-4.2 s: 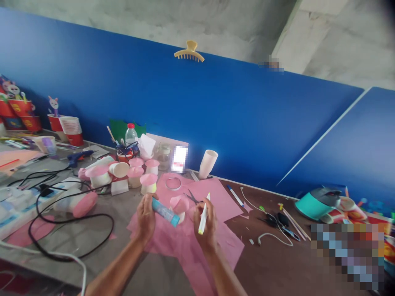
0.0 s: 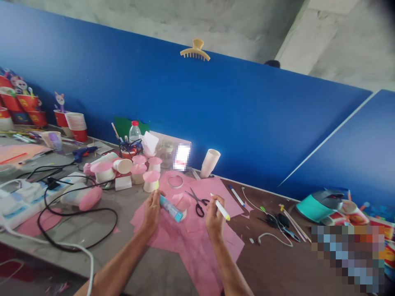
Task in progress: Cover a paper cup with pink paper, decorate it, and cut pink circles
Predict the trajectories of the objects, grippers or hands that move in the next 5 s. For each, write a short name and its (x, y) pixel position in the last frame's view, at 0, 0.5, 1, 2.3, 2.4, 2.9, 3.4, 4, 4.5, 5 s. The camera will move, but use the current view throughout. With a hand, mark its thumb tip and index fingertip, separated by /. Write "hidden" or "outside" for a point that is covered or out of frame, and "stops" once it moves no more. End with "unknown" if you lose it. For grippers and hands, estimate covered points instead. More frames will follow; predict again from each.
white marker with yellow end: (221, 208) (218, 212) (216, 207) (189, 229) (189, 229) (195, 226) (189, 227) (190, 229) (198, 223) (207, 215)
left hand: (160, 188)/(163, 198) (159, 188)/(162, 197) (160, 188)/(164, 198) (167, 190)/(164, 201) (167, 190)/(164, 201) (167, 192)/(167, 201) (174, 195)/(171, 203) (171, 195)/(168, 205) (160, 190)/(159, 199) (162, 194)/(164, 200)
right hand: (214, 199)/(210, 199) (217, 207)/(205, 203) (212, 200)/(204, 193) (179, 220)/(180, 221) (180, 220)/(180, 221) (186, 219)/(185, 213) (179, 219)/(180, 213) (180, 221)/(181, 218) (188, 218)/(188, 211) (201, 206)/(201, 201)

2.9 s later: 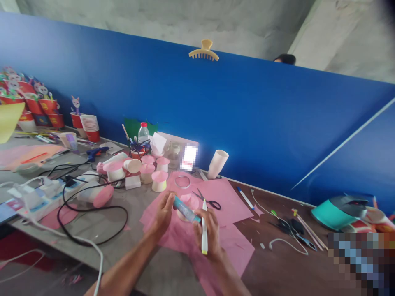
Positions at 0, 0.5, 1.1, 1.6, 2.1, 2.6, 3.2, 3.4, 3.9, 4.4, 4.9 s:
white marker with yellow end: (204, 228) (198, 228) (199, 230) (207, 225) (216, 216) (216, 214) (212, 212) (211, 212) (207, 213) (201, 214) (200, 215)
blue glue bottle: (186, 211) (187, 213) (186, 214) (176, 207) (179, 213) (182, 222) (179, 223) (184, 228) stops
left hand: (175, 192)/(176, 201) (182, 195)/(179, 203) (180, 195)/(177, 205) (168, 189)/(167, 199) (170, 194)/(172, 199) (172, 200)/(176, 206) (171, 207)/(180, 197) (180, 213)/(184, 195) (184, 208)/(187, 190) (186, 207)/(190, 194) (186, 203)/(189, 194)
right hand: (194, 220)/(193, 213) (188, 220)/(189, 213) (189, 222)/(190, 218) (196, 219)/(197, 212) (209, 207)/(209, 202) (210, 204)/(209, 201) (207, 204)/(206, 200) (205, 205)/(204, 200) (200, 207)/(201, 199) (195, 209)/(195, 198) (195, 212)/(196, 199)

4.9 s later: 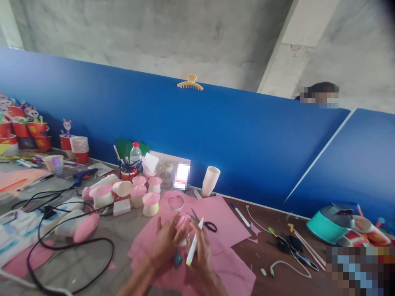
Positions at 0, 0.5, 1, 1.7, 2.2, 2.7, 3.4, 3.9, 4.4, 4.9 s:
white marker with yellow end: (195, 242) (196, 240) (189, 244) (199, 241) (213, 239) (212, 241) (204, 232) (201, 233) (208, 228) (204, 229)
left hand: (180, 228)/(184, 216) (180, 231)/(186, 216) (182, 230)/(186, 217) (184, 239)/(186, 215) (183, 238)/(183, 218) (186, 238)/(185, 219) (183, 239)/(180, 215) stops
right hand: (190, 238)/(190, 222) (191, 240)/(193, 221) (185, 242)/(186, 223) (194, 237)/(197, 219) (210, 232)/(205, 219) (205, 229)/(204, 218) (201, 232)/(202, 217) (201, 236)/(197, 220) (203, 233)/(206, 215) (201, 238)/(202, 216)

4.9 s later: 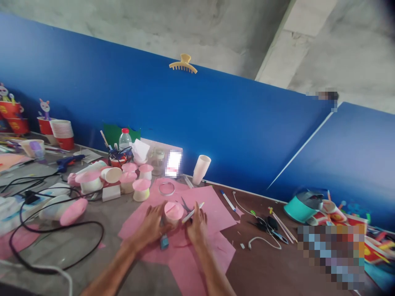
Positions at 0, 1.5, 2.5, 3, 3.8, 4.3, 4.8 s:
white marker with yellow end: (193, 213) (182, 208) stops
white marker with blue-grey end: hidden hidden hidden (187, 171) (184, 228) (197, 231) (200, 234)
left hand: (172, 223)/(170, 203) (172, 224)/(171, 205) (169, 228)/(172, 208) (172, 226)/(172, 205) (176, 232)/(177, 228) (180, 237)/(181, 240) (188, 240)/(182, 253)
right hand: (189, 220)/(192, 202) (192, 214)/(193, 208) (185, 179)/(189, 175) (188, 171)/(189, 173) (197, 223)/(194, 228) (188, 230)/(186, 231) (189, 234)/(186, 240)

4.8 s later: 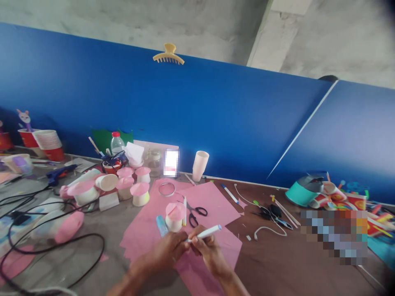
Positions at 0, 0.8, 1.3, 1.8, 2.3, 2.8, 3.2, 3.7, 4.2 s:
blue glue bottle: (162, 227) (162, 227) (162, 227) (163, 238) (162, 240) (162, 239) (162, 239) (155, 214) (143, 214)
white marker with blue-grey end: (204, 234) (209, 236) (228, 220) (206, 220) (193, 221) (189, 220) stops
left hand: (193, 242)/(188, 255) (188, 241)/(183, 249) (159, 204)/(162, 208) (159, 212)/(162, 214) (164, 211)/(165, 214) (162, 212)/(165, 213) (168, 239)/(168, 213) (154, 211)/(154, 203) (170, 223)/(168, 203)
right hand: (193, 236)/(191, 242) (197, 235)/(195, 239) (222, 216)/(217, 220) (202, 214)/(192, 208) (186, 218)/(186, 203) (182, 219)/(184, 203) (185, 217)/(186, 202) stops

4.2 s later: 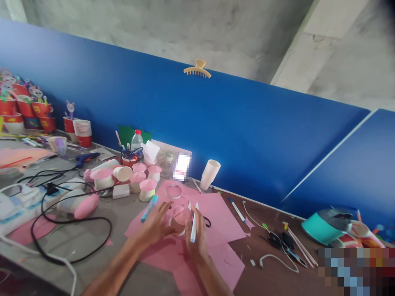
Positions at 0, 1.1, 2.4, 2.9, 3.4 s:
white marker with blue-grey end: (194, 224) (201, 223) (194, 241) stops
left hand: (172, 224)/(174, 204) (177, 231)/(178, 212) (172, 230)/(179, 212) stops
right hand: (188, 219)/(190, 207) (196, 218)/(196, 208) (190, 231)/(184, 232) stops

